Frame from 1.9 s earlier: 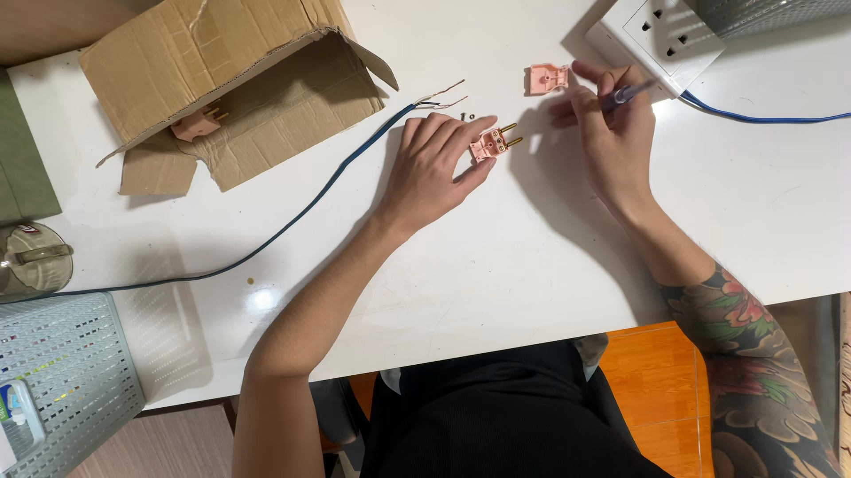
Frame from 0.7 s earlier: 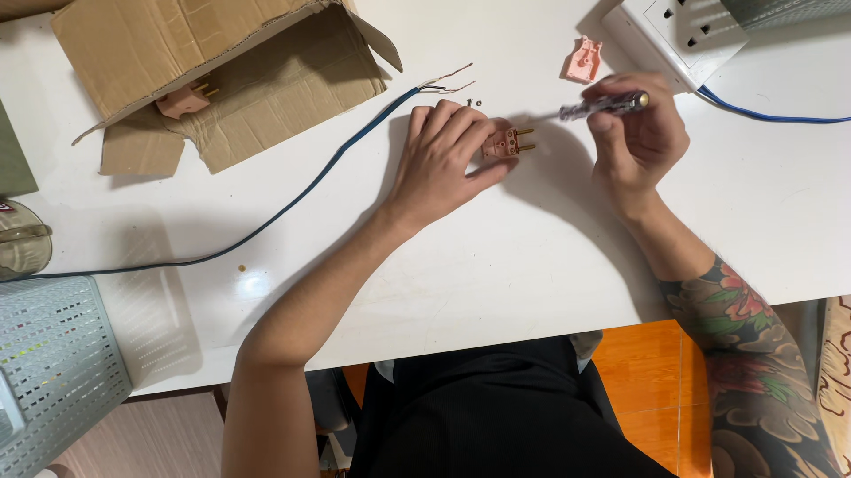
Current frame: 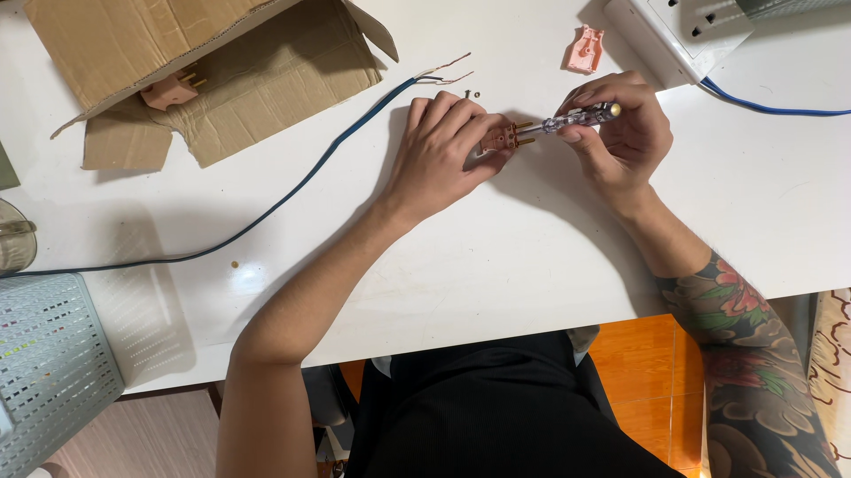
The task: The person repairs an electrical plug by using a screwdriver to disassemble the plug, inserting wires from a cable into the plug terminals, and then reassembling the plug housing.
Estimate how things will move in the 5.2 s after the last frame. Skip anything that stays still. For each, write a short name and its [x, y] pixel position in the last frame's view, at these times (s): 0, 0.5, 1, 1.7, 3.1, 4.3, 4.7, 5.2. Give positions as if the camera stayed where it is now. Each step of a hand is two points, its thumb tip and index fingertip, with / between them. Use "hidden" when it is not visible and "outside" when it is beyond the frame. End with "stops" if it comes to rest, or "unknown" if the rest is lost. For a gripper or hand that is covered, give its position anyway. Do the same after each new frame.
clear tester screwdriver: [572, 119] [567, 124] [562, 130] [551, 132] [552, 129] [650, 70] [655, 68] [584, 110]
left hand: [508, 145]/[499, 126] [512, 145]/[501, 127] [515, 144]/[503, 126] [519, 141]/[504, 128] [516, 147]/[508, 130] [524, 83]/[520, 69] [528, 80]/[533, 41] [516, 159]/[497, 122]
right hand: [567, 123]/[588, 106] [561, 129]/[585, 111] [554, 133]/[580, 116] [545, 128]/[565, 126] [568, 136]/[565, 106] [673, 74]/[719, 38] [677, 70]/[721, 34] [591, 110]/[630, 92]

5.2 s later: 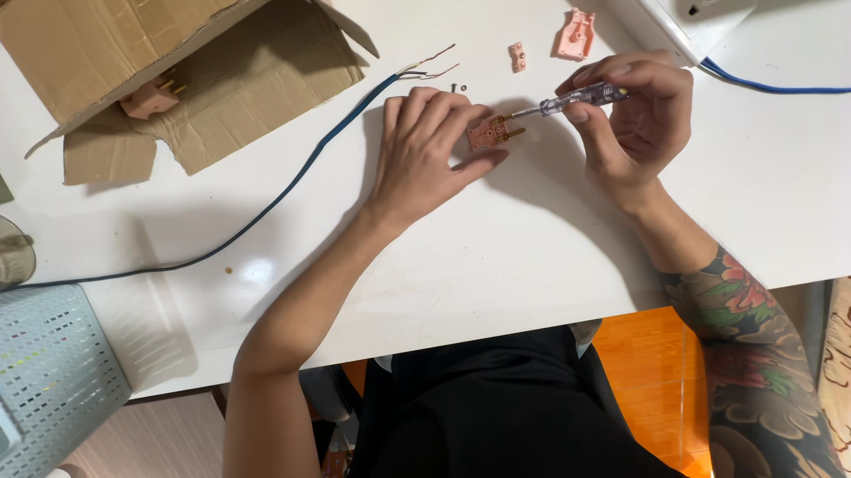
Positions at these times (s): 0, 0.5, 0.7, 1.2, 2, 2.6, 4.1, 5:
clear tester screwdriver: [570, 101] [548, 108] [544, 108] [539, 115] [531, 107] [536, 109] [543, 125] [534, 127]
left hand: [505, 152]/[484, 115] [500, 141]/[473, 119] stops
right hand: [578, 100]/[619, 80] [558, 110]/[601, 91] [554, 112]/[592, 93] [556, 121]/[576, 97] [559, 111]/[561, 73] [558, 117]/[562, 79] [535, 127]/[589, 101] [561, 138]/[559, 92]

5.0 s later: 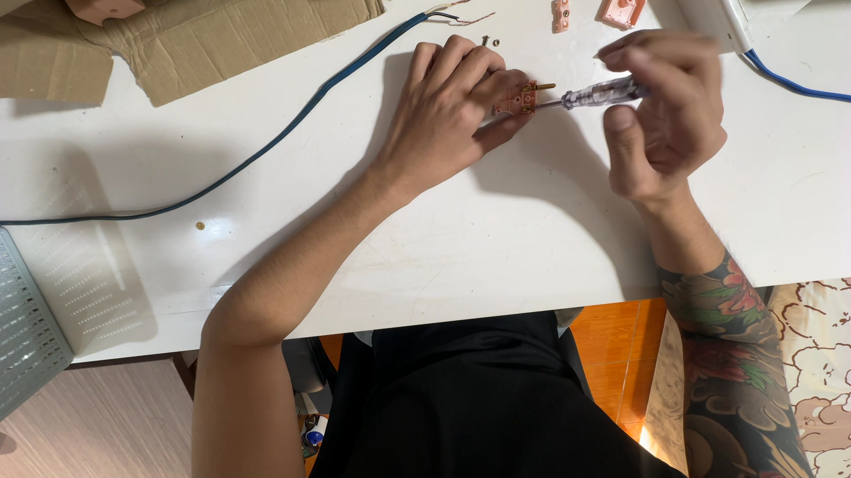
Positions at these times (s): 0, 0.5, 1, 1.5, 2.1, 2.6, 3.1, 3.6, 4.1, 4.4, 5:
clear tester screwdriver: [592, 96] [591, 97] [602, 88] [641, 1] [587, 3] outside stops
blue cable with stripped ends: [218, 182] [218, 182] [218, 182] [218, 182] [218, 182] [215, 183] [224, 195] [218, 204] [210, 208] [204, 213] [209, 207]
left hand: [537, 107]/[523, 79] [535, 110]/[528, 77] [531, 107]/[518, 78] [525, 109]/[520, 82] [471, 40]/outside [458, 44]/[462, 15] [493, 120]/[496, 125] [503, 122]/[511, 148] [502, 136]/[503, 165] [489, 124]/[492, 149] [495, 105]/[489, 98]
right hand: [623, 111]/[630, 58] [613, 112]/[621, 63] [634, 95]/[646, 34] outside/[651, 16] [600, 24]/[606, 7] [569, 61]/[557, 50] [536, 107]/[532, 95] [544, 105]/[544, 101] [529, 124]/[536, 122] [564, 93]/[555, 97] [543, 80]/[529, 65]

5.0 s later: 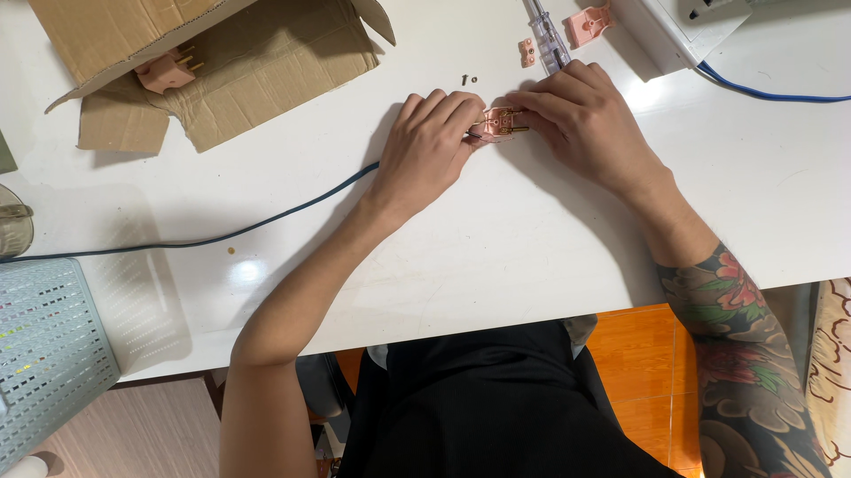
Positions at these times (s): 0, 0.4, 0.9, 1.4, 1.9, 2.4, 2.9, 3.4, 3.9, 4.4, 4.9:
blue cable with stripped ends: [241, 231] [240, 231] [241, 230] [247, 230] [255, 229] stops
brass plug pin: [515, 113] [513, 114] [502, 114] [501, 121] [502, 122] [521, 108] [533, 102] [524, 110] [514, 121] [506, 131] [502, 128]
left hand: [480, 130]/[472, 123] [453, 127]/[470, 130] [472, 127]/[481, 119] [486, 120]/[472, 135] [488, 127]/[469, 135] [486, 127]/[464, 137] [481, 113]/[469, 139] [481, 117]/[468, 143] [499, 140]/[493, 142] [497, 146]/[500, 138] [493, 142]/[491, 133]
right hand: [520, 106]/[505, 95] [541, 110]/[505, 103] [524, 115]/[506, 103] [513, 121]/[499, 107] [508, 126]/[502, 104] [526, 110]/[521, 95] [537, 102]/[533, 91] [536, 103]/[527, 96] [526, 116]/[519, 105] [515, 125]/[509, 115] [524, 118]/[501, 112]

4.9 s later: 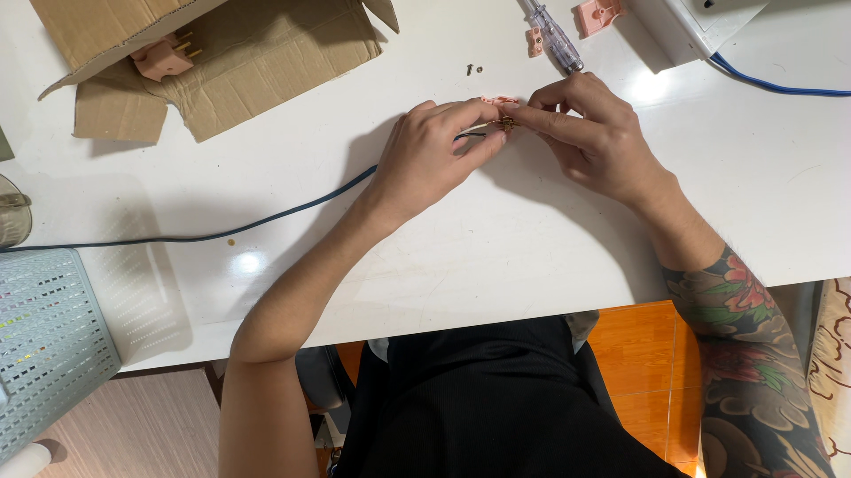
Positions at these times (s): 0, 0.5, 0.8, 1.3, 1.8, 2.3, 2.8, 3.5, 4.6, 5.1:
left hand: [498, 135]/[496, 125] [509, 130]/[506, 112] [502, 131]/[501, 116] [501, 131]/[506, 111] [497, 126]/[503, 113] [501, 125]/[501, 113] [502, 128]/[502, 114] [475, 132]/[498, 116] [491, 135]/[490, 138] [481, 135]/[487, 135]
right hand: [530, 110]/[507, 104] [530, 111]/[521, 105] [533, 111]/[521, 109] [532, 110]/[522, 107] [527, 111]/[519, 105] [529, 110]/[519, 100] [527, 112]/[518, 97] [507, 121]/[504, 108] [499, 126]/[518, 112] [510, 119]/[507, 111]

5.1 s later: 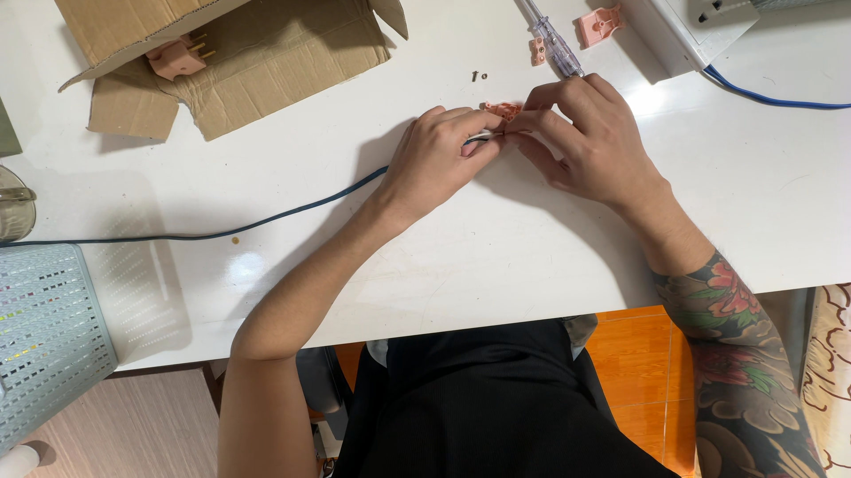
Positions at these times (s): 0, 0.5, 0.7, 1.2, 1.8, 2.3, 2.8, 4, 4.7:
left hand: [486, 139]/[491, 139] [491, 138]/[496, 138] [479, 141]/[491, 134] [499, 133]/[503, 130] [503, 136]/[504, 129] [499, 136]/[502, 131] [495, 144]/[495, 146] [491, 140]/[483, 149] [485, 141]/[482, 146]
right hand: [514, 123]/[512, 115] [504, 128]/[519, 112] [520, 125]/[513, 115] [523, 125]/[525, 107] [521, 122]/[524, 116] [520, 124]/[520, 113] [507, 133]/[516, 123] [537, 116]/[507, 121] [523, 113]/[504, 118]

